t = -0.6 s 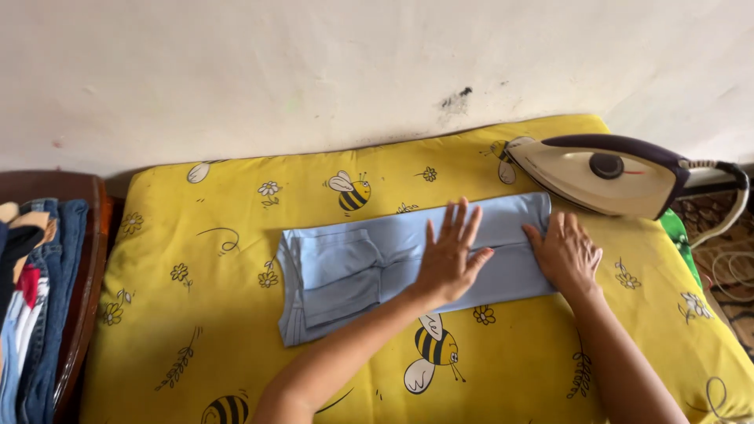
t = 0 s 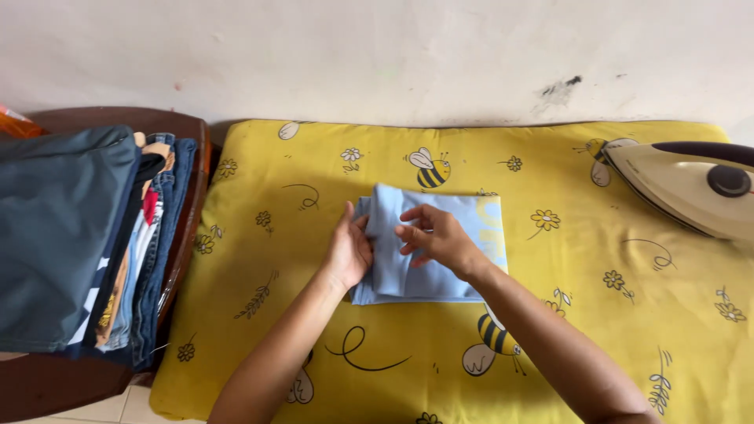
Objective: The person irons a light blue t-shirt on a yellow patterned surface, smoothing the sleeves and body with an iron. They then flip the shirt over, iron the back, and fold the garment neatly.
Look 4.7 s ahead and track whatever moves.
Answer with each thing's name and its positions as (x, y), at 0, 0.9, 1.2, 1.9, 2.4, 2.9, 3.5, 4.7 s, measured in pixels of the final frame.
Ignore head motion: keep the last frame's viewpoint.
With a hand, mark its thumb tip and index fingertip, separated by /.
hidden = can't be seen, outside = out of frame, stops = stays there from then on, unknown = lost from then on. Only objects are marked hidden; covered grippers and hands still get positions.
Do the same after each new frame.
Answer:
light blue t-shirt: (429, 250) (433, 249) (425, 255) (425, 255) (425, 255) (425, 255) (441, 230) (474, 249)
cream and purple iron: (701, 186) (701, 186) (701, 186) (423, 213) (415, 252) (588, 298) (679, 267) (553, 209)
left hand: (352, 201)/(384, 206) (435, 257)/(419, 216) (399, 237)/(382, 208) (416, 335)/(396, 286) (368, 332)/(365, 315) (447, 215)/(450, 201) (473, 173)/(468, 159) (490, 363)/(500, 308)
right hand: (402, 226)/(410, 216) (478, 223)/(493, 196) (694, 170)/(724, 139) (392, 197)/(431, 190) (394, 254)/(427, 234) (577, 310)/(586, 272) (508, 237)/(510, 228) (529, 195)/(581, 195)

